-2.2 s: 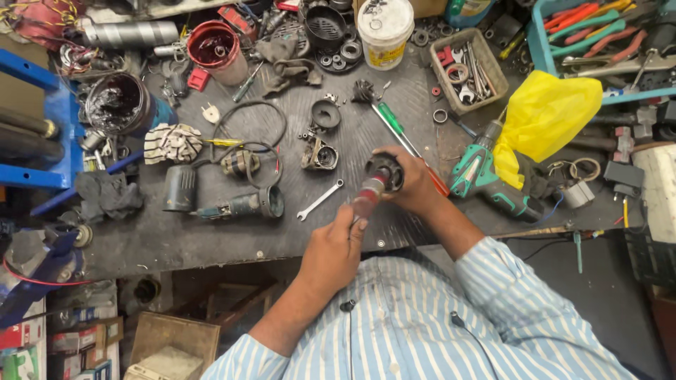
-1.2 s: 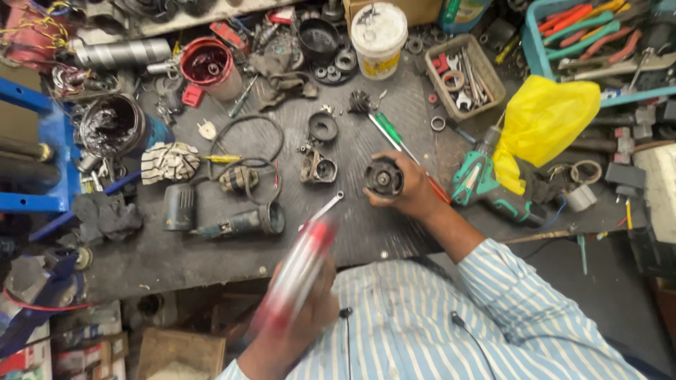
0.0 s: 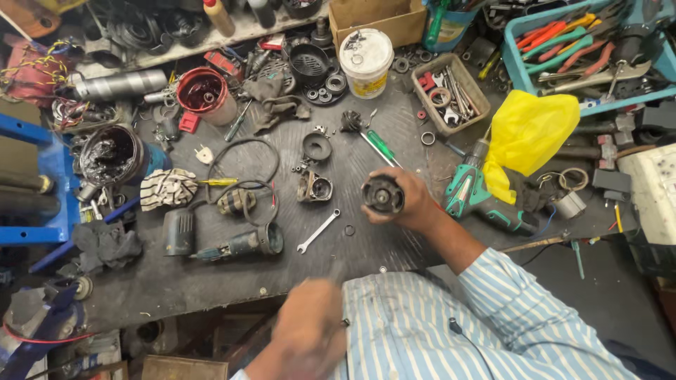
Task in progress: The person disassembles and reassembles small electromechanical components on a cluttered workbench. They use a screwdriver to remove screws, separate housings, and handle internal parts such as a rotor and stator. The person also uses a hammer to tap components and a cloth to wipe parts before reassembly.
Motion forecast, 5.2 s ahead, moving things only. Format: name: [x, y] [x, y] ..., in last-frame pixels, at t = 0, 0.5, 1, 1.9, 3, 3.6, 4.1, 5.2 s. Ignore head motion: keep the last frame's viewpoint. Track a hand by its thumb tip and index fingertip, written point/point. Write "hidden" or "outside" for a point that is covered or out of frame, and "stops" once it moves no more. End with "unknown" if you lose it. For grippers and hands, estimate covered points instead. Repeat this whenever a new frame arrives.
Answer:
red-faced mallet: [312, 354] [343, 253] [366, 267] [329, 270] [345, 296] stops
motor rotor with fan: [382, 197] [387, 198] [387, 212] [409, 223] [377, 228] [362, 231] [368, 237] [393, 239]
round black bearing plate: [382, 195] [386, 196] [385, 210] [409, 222] [377, 228] [355, 227] [349, 233] [374, 239]
left hand: [334, 279]/[337, 272] [347, 265]/[341, 244] [362, 269]/[356, 263] [337, 261]/[329, 251] [266, 171]/[270, 148] [277, 176]/[270, 166] [335, 237]/[335, 226] [362, 249]/[361, 233]
right hand: [365, 209]/[374, 175] [375, 213]/[378, 178] [374, 224]/[379, 190] [390, 251]/[390, 207] [355, 251]/[366, 211] [343, 240]/[352, 206] [353, 244]/[353, 224] [382, 251]/[377, 234]

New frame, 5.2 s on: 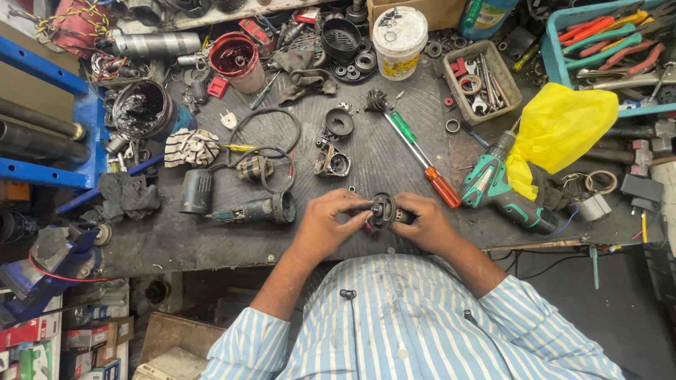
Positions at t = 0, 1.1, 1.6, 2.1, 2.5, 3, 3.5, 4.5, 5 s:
red-faced mallet: [368, 226] [368, 226] [368, 226] [368, 226] [350, 231] [336, 235] [326, 238] [320, 229] [366, 264]
motor rotor with fan: [401, 214] [398, 214] [400, 217] [402, 216] [404, 217] [398, 214] [419, 197] [413, 204] [407, 178]
round black bearing plate: [382, 210] [379, 209] [380, 213] [383, 213] [386, 213] [394, 212] [419, 197] [413, 202] [406, 176]
left hand: [369, 216]/[370, 200] [366, 215]/[363, 203] [375, 217]/[367, 208] [374, 220]/[367, 212] [381, 222]/[368, 213] [375, 222]/[380, 207] [331, 254]/[316, 231] [329, 255]/[335, 245] [362, 263]/[355, 254]
right hand: [389, 226]/[387, 208] [390, 225]/[387, 208] [391, 228]/[389, 210] [394, 227]/[390, 206] [393, 226]/[391, 209] [385, 237]/[388, 200] [403, 226]/[410, 178] [386, 223]/[401, 182] [379, 182]/[400, 149]

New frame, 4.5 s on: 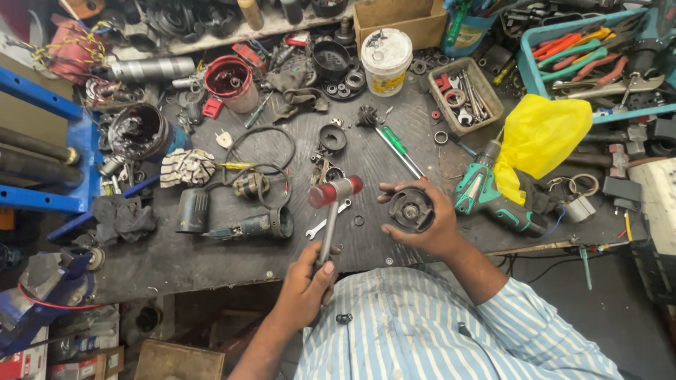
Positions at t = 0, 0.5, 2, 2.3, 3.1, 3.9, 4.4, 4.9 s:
red-faced mallet: [327, 234] [369, 260] [334, 239] [345, 230] stops
motor rotor with fan: [411, 211] [404, 186] [401, 203] [390, 215] [399, 211] [391, 205] stops
round black bearing plate: [411, 209] [403, 184] [400, 202] [383, 214] [384, 211] [375, 207] stops
left hand: [331, 265]/[336, 255] [365, 271]/[357, 262] [332, 258]/[320, 248] [355, 242]/[348, 223] [373, 212]/[367, 207] [371, 201]/[361, 202] [369, 201]/[365, 197] [369, 211]/[363, 195]
right hand: [386, 231]/[398, 190] [376, 191]/[396, 158] [380, 231]/[387, 180] [377, 224]/[377, 207] [384, 210]/[391, 193] [384, 213]/[389, 192] stops

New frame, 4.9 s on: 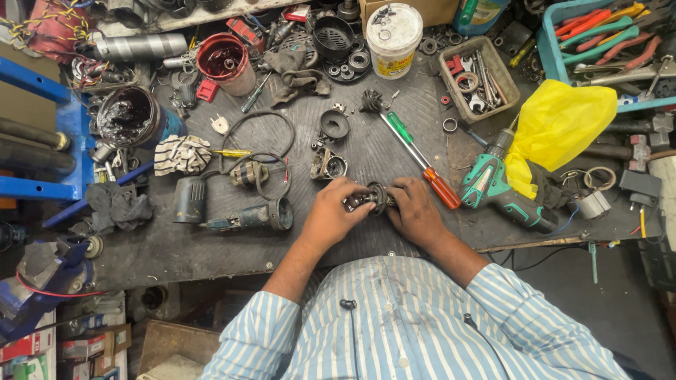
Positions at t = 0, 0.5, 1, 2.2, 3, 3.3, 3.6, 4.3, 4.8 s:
motor rotor with fan: [391, 198] [392, 201] [400, 190] [399, 179] stops
round black bearing plate: [376, 198] [378, 201] [308, 161] [301, 140] stops
dark wiping cloth: [549, 189] [549, 189] [549, 189] [549, 189] [576, 186] [601, 166] [501, 259] [439, 227] [422, 231]
left hand: [371, 207]/[366, 190] [379, 214]/[377, 203] [330, 159]/[321, 154] [336, 253]/[332, 226] [359, 232]/[357, 211] [370, 235]/[368, 208] [428, 268]/[425, 208] [433, 257]/[433, 239] [448, 268]/[460, 234]
right hand: [389, 208]/[388, 188] [387, 209]/[389, 191] [395, 200]/[399, 178] [510, 134]/[542, 116] [548, 195]/[564, 180] [640, 169]/[648, 174] [550, 258]/[540, 246] [471, 194]/[485, 166] [460, 211]/[445, 203]

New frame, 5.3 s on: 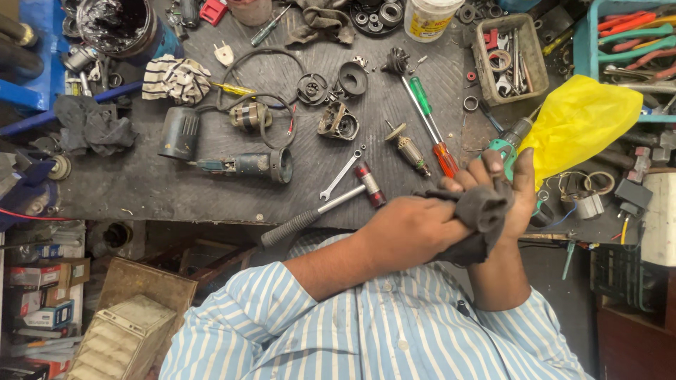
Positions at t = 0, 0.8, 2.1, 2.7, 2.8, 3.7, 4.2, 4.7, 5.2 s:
red-faced mallet: [327, 207] [327, 207] [319, 212] [290, 221] [289, 221] [101, 169] [117, 176] stops
dark wiping cloth: [473, 220] [578, 209] [69, 174] [94, 153] [25, 169] [74, 191] stops
motor stator with windings: [250, 116] [250, 116] [250, 116] [250, 116] [250, 116] [250, 116] [252, 118] [247, 116] [202, 109]
teal grinder motor housing: [249, 166] [249, 166] [249, 166] [249, 166] [249, 166] [249, 166] [254, 168] [342, 212] [377, 200]
teal grinder rear cover: [180, 133] [180, 133] [180, 133] [180, 133] [180, 133] [180, 133] [180, 133] [252, 186] [289, 165]
power cord with white plug: [264, 79] [264, 79] [264, 79] [264, 79] [264, 79] [264, 79] [264, 79] [260, 84] [239, 129]
left hand: [454, 236]/[456, 230] [463, 229]/[485, 185] [39, 162]/[18, 146] [141, 178]/[58, 147] [52, 172]/outside [88, 187]/[71, 180] [227, 142]/[226, 109] [232, 135]/[222, 93] [192, 105]/[178, 66]
right hand: [535, 148]/[499, 171] outside/[660, 141] [342, 217]/[329, 197] [312, 220]/[287, 206] [308, 227]/[285, 209] [288, 203]/[292, 173] [252, 194]/[245, 151] [319, 237]/[359, 187] [375, 225]/[410, 173]

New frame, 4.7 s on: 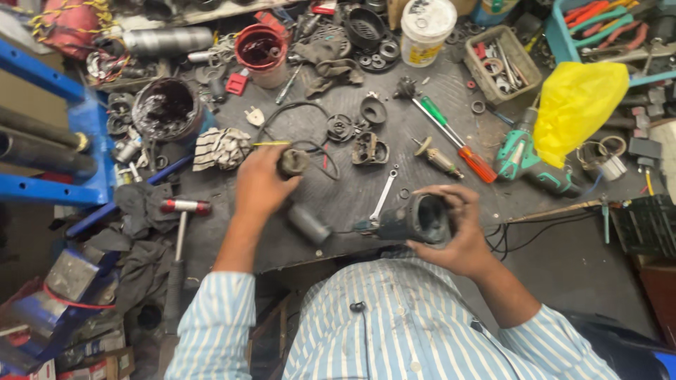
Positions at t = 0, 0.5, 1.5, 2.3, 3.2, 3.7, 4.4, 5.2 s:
motor stator with windings: [292, 161] [259, 164] [324, 174] [331, 173] [506, 100] [491, 105] [502, 89] [437, 141]
teal grinder motor housing: [414, 221] [437, 204] [405, 201] stops
teal grinder rear cover: [308, 224] [342, 195] [329, 221] [329, 221] [318, 226] [321, 211] [327, 185] hidden
power cord with white plug: [296, 132] [290, 174] [319, 203] [332, 155] [377, 177] [428, 183] [411, 167] [279, 246]
left hand: [299, 178]/[286, 143] [279, 157]/[254, 129] [341, 145]/[334, 135] [357, 158]/[319, 131] [280, 209]/[285, 211] [351, 155]/[345, 131] [398, 199]/[400, 198] [356, 166]/[335, 133]
right hand: [411, 245]/[441, 189] [451, 223]/[469, 171] [380, 195]/[372, 154] [367, 162]/[361, 91] [584, 49]/[539, 23] [538, 78]/[547, 32] [564, 37]/[528, 31] [490, 96]/[457, 107]

